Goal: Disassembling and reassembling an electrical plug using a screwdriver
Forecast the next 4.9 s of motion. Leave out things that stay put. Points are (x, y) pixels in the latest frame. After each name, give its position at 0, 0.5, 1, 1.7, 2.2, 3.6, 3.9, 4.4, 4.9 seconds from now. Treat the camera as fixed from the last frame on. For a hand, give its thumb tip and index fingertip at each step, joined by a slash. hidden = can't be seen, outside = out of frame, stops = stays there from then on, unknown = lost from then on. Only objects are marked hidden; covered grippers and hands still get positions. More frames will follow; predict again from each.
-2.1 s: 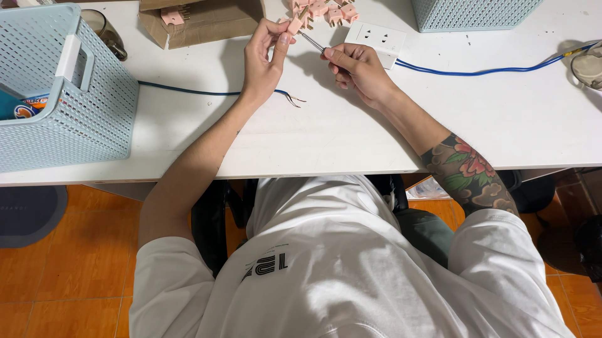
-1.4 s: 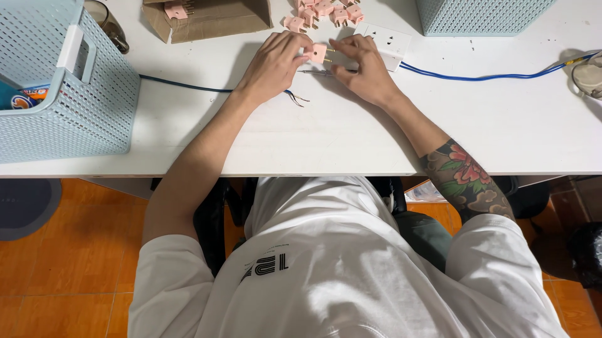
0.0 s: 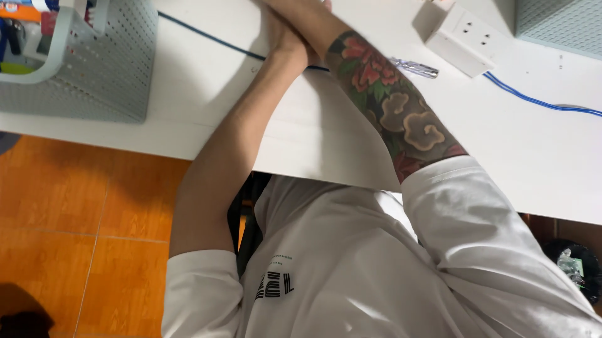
blue cable with stripped ends: (230, 46) (230, 46) (226, 32) (262, 51) (274, 53) (276, 62) (277, 63) (278, 63) (284, 56)

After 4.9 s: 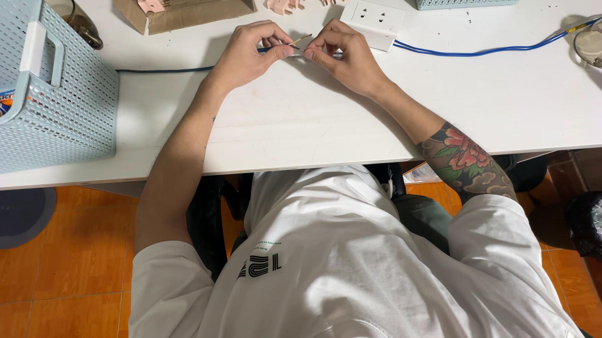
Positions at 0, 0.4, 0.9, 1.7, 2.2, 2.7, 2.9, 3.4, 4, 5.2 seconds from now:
pink two-pin plug body: hidden hidden hidden hidden hidden (303, 32) (307, 41) (317, 59) (323, 64) (322, 71)
clear-handled screwdriver: (303, 56) (303, 56) (303, 56) (303, 56) (330, 41) (339, 2) outside outside (357, 3) (333, 36)
left hand: (294, 49)/(291, 46) (293, 45)/(289, 46) (292, 46)/(291, 48) (280, 58)/(278, 62) (280, 19)/(286, 4) (306, 35)/(308, 21) (309, 43)/(307, 39) (320, 72)/(328, 49) (324, 71)/(333, 53) (321, 80)/(322, 58)
right hand: (306, 53)/(308, 55) (304, 49)/(309, 56) (304, 50)/(306, 51) (312, 49)/(314, 40) (337, 48)/(341, 45) (345, 16)/(351, 15) (349, 7)/(353, 6) outside/(369, 4) outside (333, 34)/(326, 8)

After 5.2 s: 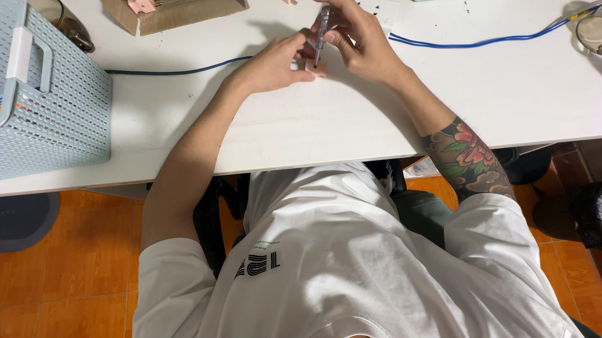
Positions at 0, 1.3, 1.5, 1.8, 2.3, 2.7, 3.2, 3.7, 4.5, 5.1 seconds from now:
left hand: (315, 77)/(316, 55) (324, 84)/(322, 52) (318, 79)/(318, 67) (323, 81)/(314, 57) (313, 77)/(316, 72) (320, 80)/(319, 76) stops
right hand: (325, 30)/(316, 3) (313, 34)/(304, 13) (314, 37)/(303, 15) (317, 30)/(311, 3) (314, 32)/(305, 6) (309, 36)/(302, 9) (315, 29)/(306, 2) (308, 37)/(303, 8) (315, 31)/(306, 4) (308, 37)/(306, 8)

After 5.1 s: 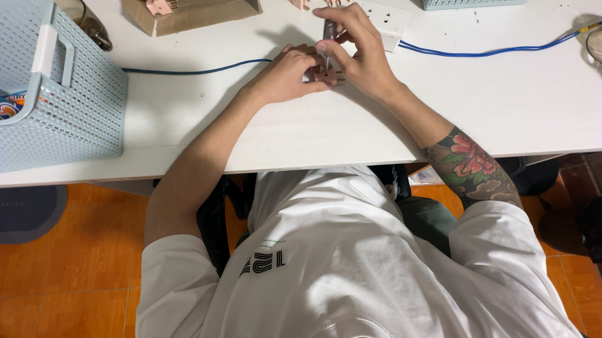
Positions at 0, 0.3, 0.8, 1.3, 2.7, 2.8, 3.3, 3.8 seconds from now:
pink two-pin plug body: (325, 76) (326, 76) (326, 75) (326, 68) (305, 34) stops
clear-handled screwdriver: (328, 41) (328, 42) (329, 42) (370, 33) (347, 73) (347, 74) (347, 74) (338, 79)
left hand: (330, 85)/(328, 81) (330, 85)/(324, 76) (329, 84)/(323, 75) (324, 56)/(326, 64) (295, 18)/(292, 31) (297, 17)/(291, 40) (298, 17)/(289, 40) (295, 17)/(294, 25)
right hand: (319, 41)/(317, 12) (319, 40)/(316, 15) (325, 37)/(318, 10) (380, 14)/(371, 19) (333, 81)/(325, 78) (332, 82)/(325, 78) (330, 83)/(324, 80) (324, 84)/(315, 82)

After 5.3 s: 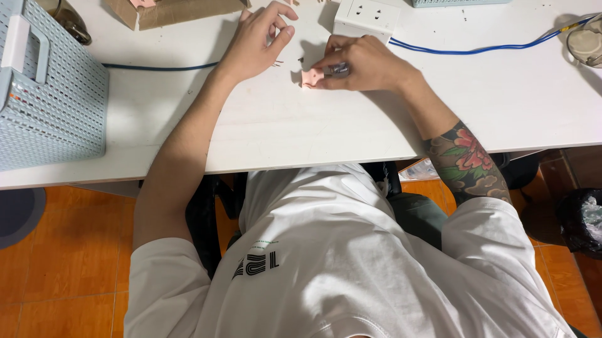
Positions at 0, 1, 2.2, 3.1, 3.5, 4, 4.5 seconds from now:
clear-handled screwdriver: (337, 69) hidden (330, 38) (330, 38) (333, 33) (335, 28) (338, 25)
blue cable with stripped ends: (190, 69) (190, 69) (190, 69) (190, 69) (190, 69) (190, 69) (152, 67)
left hand: (291, 29)/(293, 22) (320, 89)/(317, 76) (322, 85)/(314, 81) (324, 82)/(314, 77) (320, 63)/(312, 58) (319, 62)/(319, 57) (269, 56)/(259, 52)

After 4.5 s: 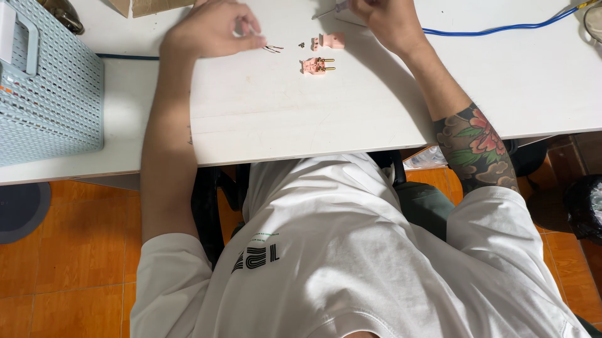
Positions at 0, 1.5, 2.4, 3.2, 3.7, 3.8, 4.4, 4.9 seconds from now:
clear-handled screwdriver: (338, 8) (318, 23) stops
blue cable with stripped ends: (146, 57) (179, 62) (192, 61) stops
brass plug pin: (328, 60) (328, 60) (325, 59) (319, 52) (315, 48) (315, 48) (315, 38) (328, 17)
left hand: (267, 44)/(257, 39) (300, 40)/(293, 49) (311, 73)/(297, 55) (309, 55)/(298, 47) (308, 48)/(299, 39) (308, 47)/(299, 38) (305, 40)/(294, 32) (303, 26)/(284, 42)
right hand: (355, 5)/(377, 7) (309, 36)/(312, 25) (325, 61)/(326, 56) (322, 58)/(323, 54) (319, 53)/(318, 48) (319, 52)/(318, 48) (314, 43)/(316, 37) (329, 20)/(331, 18)

